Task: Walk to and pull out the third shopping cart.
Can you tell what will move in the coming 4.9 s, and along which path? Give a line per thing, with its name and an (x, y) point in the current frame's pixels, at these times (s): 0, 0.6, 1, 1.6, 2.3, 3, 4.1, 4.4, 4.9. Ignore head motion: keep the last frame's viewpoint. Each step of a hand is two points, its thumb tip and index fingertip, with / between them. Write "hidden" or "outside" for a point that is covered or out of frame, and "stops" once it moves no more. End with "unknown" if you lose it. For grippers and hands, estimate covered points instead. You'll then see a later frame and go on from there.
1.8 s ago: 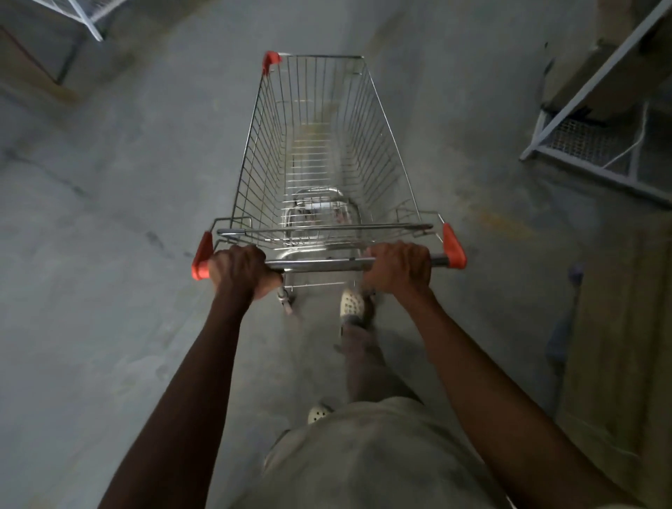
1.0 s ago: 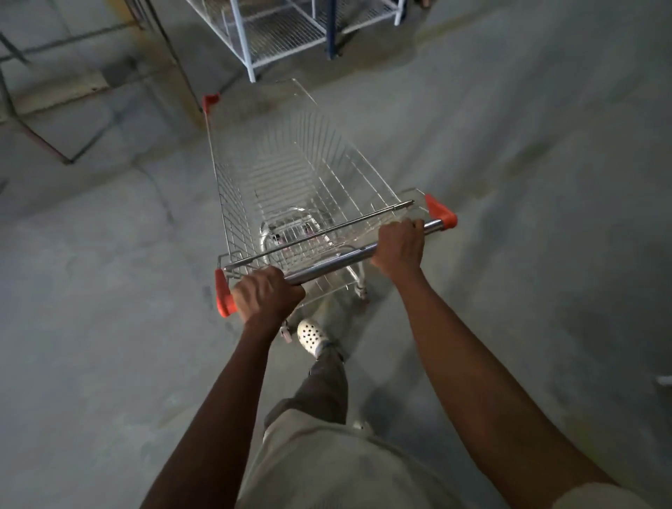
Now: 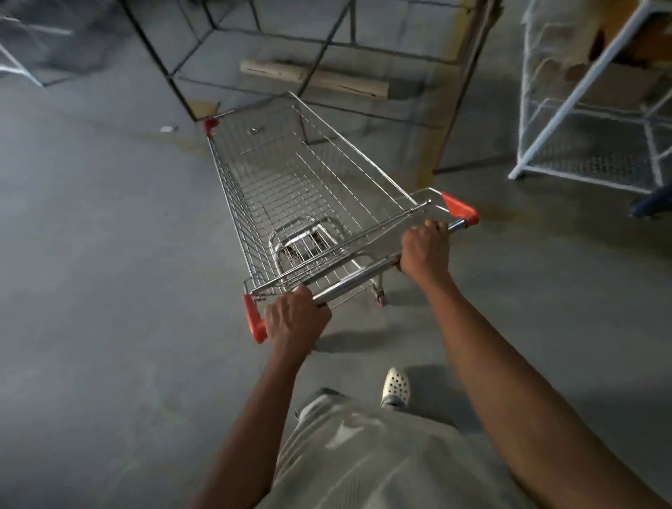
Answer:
wire shopping cart with one red front corner: (302, 212) (226, 124) (157, 94) (56, 83) outside outside outside outside outside
left hand: (315, 304)/(307, 305) (273, 175)/(270, 183) (222, 130)/(223, 136) (135, 96)/(132, 108) outside outside outside outside outside
right hand: (413, 247)/(412, 249) (316, 118)/(316, 122) (249, 86)/(251, 86) (137, 67)/(137, 62) outside outside outside outside outside

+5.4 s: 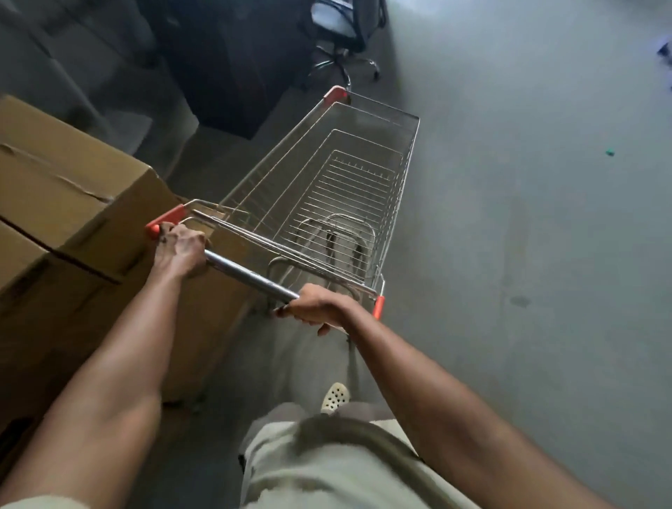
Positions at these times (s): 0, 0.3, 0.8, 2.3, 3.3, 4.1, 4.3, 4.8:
wire shopping cart with one red front corner: (323, 212) (333, 143) (370, 49) outside outside outside outside outside
left hand: (201, 258)/(200, 252) (236, 175)/(234, 169) (291, 68)/(288, 66) outside outside outside outside outside
right hand: (278, 312)/(295, 317) (292, 215)/(308, 220) (326, 98)/(339, 108) outside outside outside outside outside

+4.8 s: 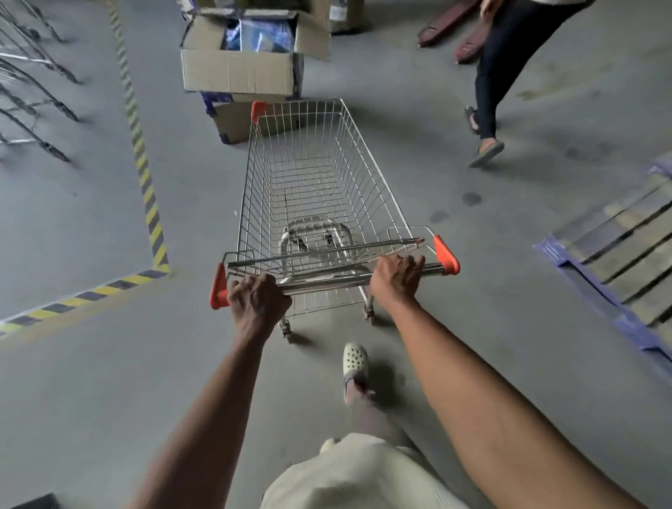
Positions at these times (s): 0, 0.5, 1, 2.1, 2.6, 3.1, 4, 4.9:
wire shopping cart with one red front corner: (313, 210) (233, 117) (155, 76) outside outside outside outside outside
left hand: (277, 298)/(270, 298) (250, 183)/(247, 183) (198, 117)/(195, 119) (66, 57)/(60, 60) outside outside outside outside
right hand: (387, 270)/(384, 268) (321, 136)/(321, 137) (241, 72)/(243, 78) (56, 25)/(63, 34) outside outside outside outside

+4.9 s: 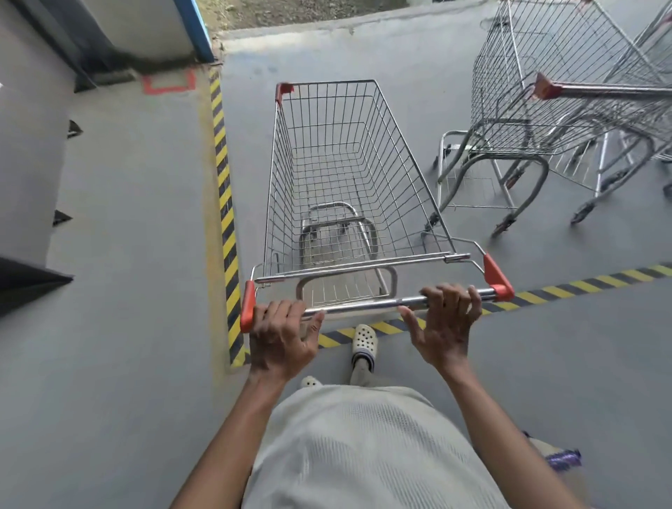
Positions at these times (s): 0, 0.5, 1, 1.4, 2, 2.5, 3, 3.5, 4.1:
wire shopping cart with one red front corner: (344, 205) (334, 227) (321, 171) (285, 61) outside outside (271, 48) (283, 142) (306, 254)
left hand: (317, 309)/(300, 316) (313, 366)/(294, 355) (295, 264)/(285, 263) (258, 126)/(245, 129) (228, 16)/(212, 18) (235, 20)/(223, 31) (247, 94)/(231, 95) (253, 200)/(237, 199) (259, 316)/(241, 307)
right hand: (405, 304)/(428, 297) (408, 342)/(432, 329) (387, 245)/(409, 238) (324, 110)/(343, 111) (280, 1)/(298, 8) (288, 9)/(305, 11) (305, 88)/(326, 87) (322, 195)/(347, 188) (355, 309)/(362, 290)

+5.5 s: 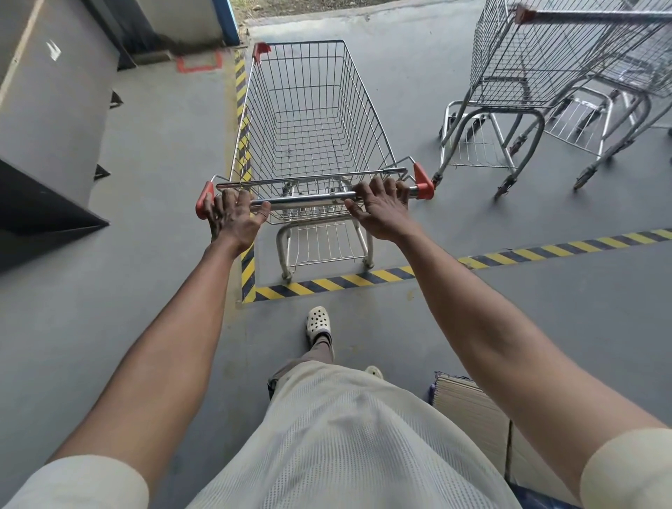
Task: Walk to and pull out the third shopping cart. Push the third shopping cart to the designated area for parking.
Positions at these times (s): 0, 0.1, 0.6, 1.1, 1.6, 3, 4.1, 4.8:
wire shopping cart with one red front corner: (313, 149) (313, 149) (312, 152) (312, 158) (312, 158) (311, 160) (274, 179) (274, 179)
wire shopping cart with two red front corners: (525, 65) (525, 65) (525, 65) (525, 65) (525, 65) (525, 65) (525, 65) outside
left hand: (266, 203)/(253, 208) (265, 203)/(253, 208) (265, 206)/(252, 210) (264, 211)/(252, 214) (264, 211)/(252, 214) (328, 233)/(306, 198) (519, 130)/(512, 83) outside
right hand: (348, 202)/(355, 194) (348, 202)/(356, 195) (347, 206)/(355, 199) (349, 211)/(356, 202) (349, 211)/(356, 203) (393, 217)/(415, 187) (535, 125)/(546, 114) (620, 13)/(628, 5)

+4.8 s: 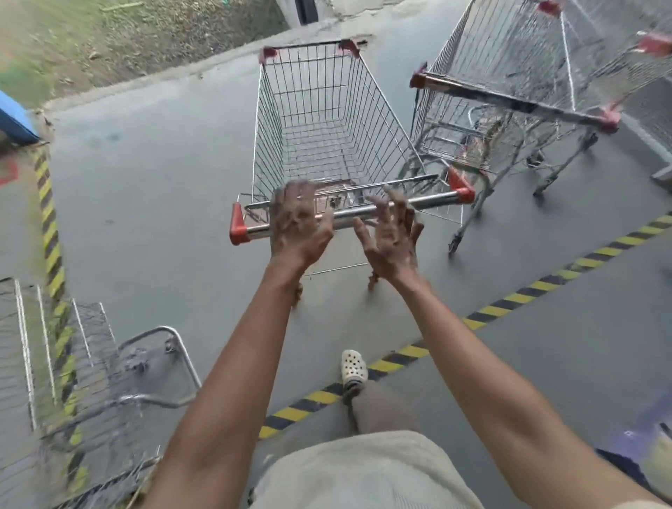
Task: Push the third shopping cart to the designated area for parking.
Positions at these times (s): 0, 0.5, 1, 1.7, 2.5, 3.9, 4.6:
wire shopping cart with two red front corners: (328, 160) (321, 162) (302, 183) (268, 236) (216, 141) (219, 204) (237, 276)
left hand: (329, 209)/(318, 190) (289, 203)/(284, 229) (289, 262)/(274, 289) (219, 424)/(194, 449) (151, 197)/(145, 197) (153, 342)/(140, 342) outside
right hand: (357, 221)/(369, 200) (361, 197)/(375, 199) (349, 233)/(364, 239) (292, 394)/(317, 379) (201, 162)/(229, 167) (200, 312)/(241, 301) (269, 491)/(302, 455)

